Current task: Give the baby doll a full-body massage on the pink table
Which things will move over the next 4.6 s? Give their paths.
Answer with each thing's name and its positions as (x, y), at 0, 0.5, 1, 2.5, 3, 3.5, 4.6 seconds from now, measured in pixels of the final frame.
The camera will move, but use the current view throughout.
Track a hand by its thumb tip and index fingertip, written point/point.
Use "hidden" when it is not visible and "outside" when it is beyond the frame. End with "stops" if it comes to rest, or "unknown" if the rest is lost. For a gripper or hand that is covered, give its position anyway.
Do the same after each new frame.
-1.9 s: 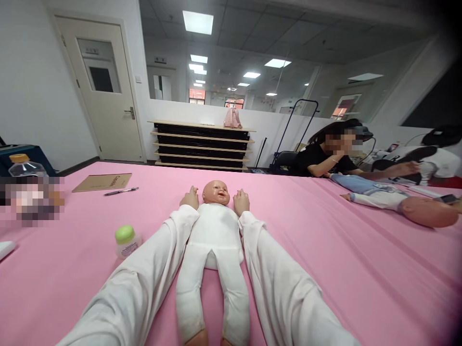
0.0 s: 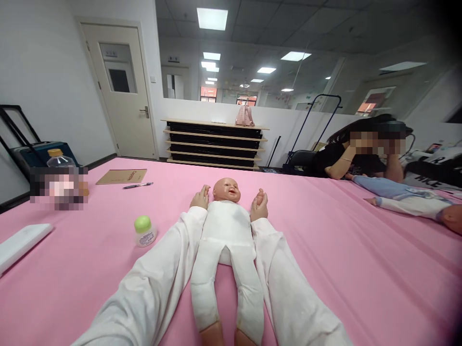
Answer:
left hand: (207, 195)/(203, 186) (202, 221)/(198, 207) (201, 215)/(193, 203) (193, 218)/(184, 203) (198, 211)/(191, 198) (204, 194)/(203, 186) (191, 238)/(199, 229)
right hand: (254, 198)/(264, 194) (253, 229)/(257, 215) unknown

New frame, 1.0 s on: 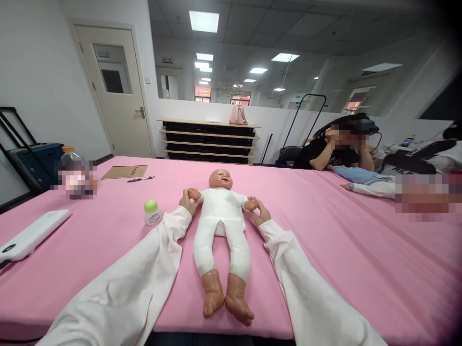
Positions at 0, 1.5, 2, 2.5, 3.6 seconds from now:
left hand: (200, 199)/(193, 190) (193, 201)/(185, 189) (198, 196)/(191, 186) (202, 183)/(201, 178) (193, 218)/(199, 210)

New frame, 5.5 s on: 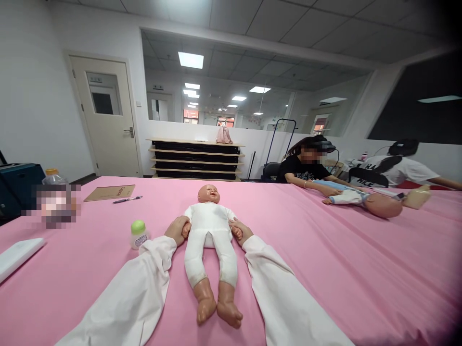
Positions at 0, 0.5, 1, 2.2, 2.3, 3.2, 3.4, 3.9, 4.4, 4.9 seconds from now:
left hand: (184, 231)/(189, 222) (189, 217)/(186, 209) (190, 200)/(184, 190) (186, 223)/(185, 216) (185, 224)/(186, 216) (192, 200)/(190, 191) (191, 201)/(188, 192) (186, 211)/(176, 201) (188, 223)/(186, 213) (189, 201)/(181, 193)

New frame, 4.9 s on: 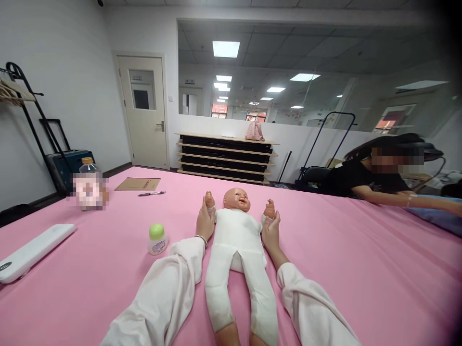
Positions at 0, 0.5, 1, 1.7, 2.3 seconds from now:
left hand: (214, 208)/(205, 196) (215, 206)/(214, 198) (210, 218)/(202, 200) (213, 227)/(206, 217) (215, 204)/(207, 195)
right hand: (267, 217)/(276, 210) (262, 214)/(264, 205) (263, 228)/(273, 215) (262, 248)/(267, 233) (269, 213)/(277, 207)

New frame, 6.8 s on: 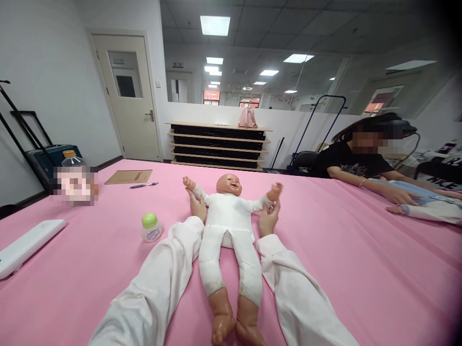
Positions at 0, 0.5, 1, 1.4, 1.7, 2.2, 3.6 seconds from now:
left hand: (201, 195)/(185, 188) (210, 204)/(217, 191) (191, 195)/(180, 196) (210, 199)/(212, 185) (210, 200)/(211, 186) (194, 195)/(179, 196) (201, 196)/(189, 187)
right hand: (265, 205)/(275, 197) (243, 208)/(238, 197) (276, 206)/(281, 207) (247, 207)/(240, 198) (247, 206)/(246, 196) unknown

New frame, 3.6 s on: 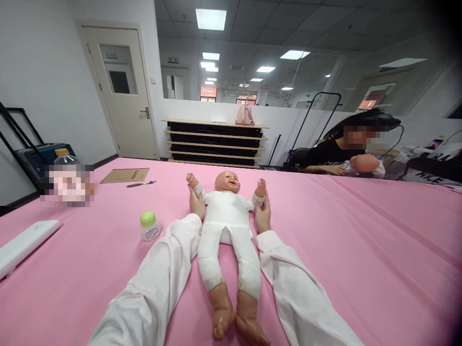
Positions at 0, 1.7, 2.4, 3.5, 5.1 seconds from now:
left hand: (200, 193)/(188, 184) (196, 193)/(180, 190) (212, 199)/(219, 187) (205, 193)/(196, 182) (210, 197)/(217, 187)
right hand: (257, 200)/(265, 191) (269, 202)/(274, 201) (243, 207)/(234, 195) (245, 202)/(244, 192) (243, 205)/(234, 195)

